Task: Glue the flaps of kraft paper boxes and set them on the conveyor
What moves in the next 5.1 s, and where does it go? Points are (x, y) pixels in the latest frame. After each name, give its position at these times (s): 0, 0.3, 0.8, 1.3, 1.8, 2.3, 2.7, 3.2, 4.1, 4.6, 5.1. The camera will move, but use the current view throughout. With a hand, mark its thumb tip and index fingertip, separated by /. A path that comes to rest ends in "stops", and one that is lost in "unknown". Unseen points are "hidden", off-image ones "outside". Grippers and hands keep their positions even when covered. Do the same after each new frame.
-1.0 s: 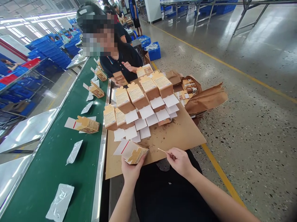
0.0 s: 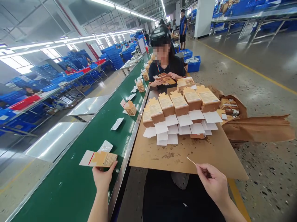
cotton swab: (192, 162) (195, 158) (213, 165) (217, 145) (202, 135) (196, 160) (168, 172) (179, 170) (187, 168) (203, 164) (216, 159)
kraft paper box: (103, 159) (130, 106) stops
kraft paper box: (148, 116) (148, 116) (147, 117) (145, 152) (156, 153) (157, 151) (158, 153) (140, 153) (110, 153) (112, 140) (112, 140)
left hand: (117, 160)/(101, 164) (123, 150)/(116, 150) (144, 115)/(142, 117) (142, 157)/(138, 147) (157, 160)/(149, 152) stops
right hand: (198, 165)/(197, 171) (200, 163)/(197, 167) (220, 172)/(214, 176) (222, 149)/(220, 155) (205, 139)/(203, 143) (202, 164)/(199, 168) (171, 172)/(171, 182) (185, 174)/(182, 183) (194, 173)/(192, 181) (209, 170)/(208, 176) (223, 166)/(219, 169)

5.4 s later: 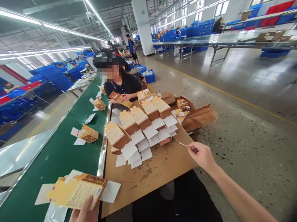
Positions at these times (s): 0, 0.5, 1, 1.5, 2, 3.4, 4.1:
cotton swab: (183, 144) (172, 137) (170, 167) (159, 177) (166, 178) (174, 162) (182, 142)
kraft paper box: (79, 191) (127, 175) (131, 177) (135, 178) (140, 181) (63, 195) (63, 195)
kraft paper box: (117, 135) (117, 135) (117, 135) (117, 135) (117, 135) (118, 134) (116, 185)
left hand: (89, 191)/(88, 184) (138, 179)/(129, 173) (140, 179)/(129, 175) (144, 180)/(130, 176) (149, 181)/(133, 182) (122, 129)/(117, 130) (122, 187)/(119, 181)
right hand: (188, 147)/(189, 152) (175, 139)/(175, 143) (176, 167)/(175, 173) (165, 178)/(165, 187) (170, 178)/(171, 187) (180, 166)/(180, 171) (186, 144)/(187, 148)

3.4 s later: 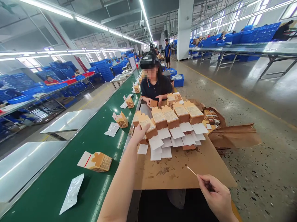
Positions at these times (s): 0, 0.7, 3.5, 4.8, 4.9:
cotton swab: (192, 171) (205, 154) (180, 180) (205, 162) (205, 159)
kraft paper box: (148, 125) (137, 167) (96, 172) (125, 132) (125, 132)
kraft paper box: hidden (143, 134) (143, 134) (135, 155) (129, 159)
left hand: (148, 122)/(143, 122) (137, 172)/(133, 166) (108, 174)/(85, 179) (132, 155)/(130, 155) (127, 159)/(126, 156)
right hand: (198, 177)/(197, 183) (209, 157)/(208, 162) (186, 185)/(186, 193) (209, 166)/(209, 170) (208, 161)/(207, 166)

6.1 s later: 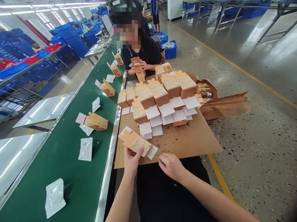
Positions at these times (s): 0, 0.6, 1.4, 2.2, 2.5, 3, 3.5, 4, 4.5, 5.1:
cotton swab: (156, 157) (169, 153) (175, 151) (176, 146) (188, 147) (190, 124) (192, 124) (151, 155) (161, 150) (165, 151)
kraft paper box: (137, 144) (144, 148) (81, 161) (84, 149) (97, 113) stops
kraft paper box: hidden hidden hidden (125, 109) (125, 109) (119, 132) (127, 141) (132, 144) (135, 148) (132, 149)
left hand: (141, 146)/(133, 142) (150, 154)/(138, 148) (100, 155)/(84, 160) (104, 147)/(88, 149) (95, 151)/(84, 154) (117, 135)/(118, 133) (137, 145)/(129, 141) (142, 148)/(130, 144) (146, 152)/(130, 148) (139, 151)/(123, 151)
right hand: (160, 157)/(161, 166) (174, 156)/(172, 162) (180, 153)/(180, 159) (180, 148)/(180, 153) (192, 150)/(192, 154) (194, 126)/(193, 131) (195, 127)/(194, 131) (154, 156)/(155, 163) (166, 152)/(165, 159) (170, 152)/(170, 159)

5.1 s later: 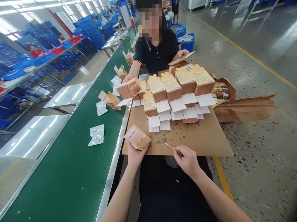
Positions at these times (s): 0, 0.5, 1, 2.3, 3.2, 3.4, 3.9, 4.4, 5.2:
cotton swab: (170, 146) (175, 143) (187, 145) (201, 122) (169, 148) (173, 149) (175, 150) (186, 149) (190, 146)
kraft paper box: (139, 139) (93, 146) (116, 88) stops
kraft paper box: (129, 88) (129, 88) (133, 88) (138, 135) (146, 141) (148, 143) (150, 143) (89, 151) (94, 129)
kraft paper box: hidden hidden hidden (147, 102) (147, 102) (147, 102) (147, 102) (147, 102) (124, 109)
left hand: (145, 143)/(130, 140) (108, 150)/(83, 158) (139, 94)/(136, 98) (144, 141)/(139, 136) unknown
right hand: (175, 149)/(174, 155) (181, 147)/(180, 153) (193, 149)/(190, 154) (207, 127)/(205, 131) (174, 151)/(173, 157) (177, 151)/(175, 158) (179, 152)/(179, 159) (190, 153)/(191, 157) (195, 151)/(193, 155)

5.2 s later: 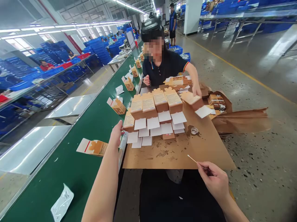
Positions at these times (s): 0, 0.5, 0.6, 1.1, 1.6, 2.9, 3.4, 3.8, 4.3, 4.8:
cotton swab: (193, 159) (208, 154) (207, 143) (196, 131) (163, 166) (185, 162) (194, 156) (203, 151) (199, 133) (169, 160)
kraft paper box: (129, 121) (127, 141) (127, 146) (141, 151) (140, 152) (97, 153) (99, 141) stops
kraft paper box: hidden hidden hidden (134, 127) (134, 127) (134, 127) (134, 127) (131, 136) (128, 149) (137, 150)
right hand: (197, 164)/(196, 169) (212, 157)/(210, 162) (211, 147)/(209, 152) (201, 132)/(200, 137) (167, 167)/(166, 176) (189, 165)/(189, 171) (198, 161)/(199, 165) (207, 154)/(206, 158) (200, 134)/(203, 138) (177, 161)/(175, 167)

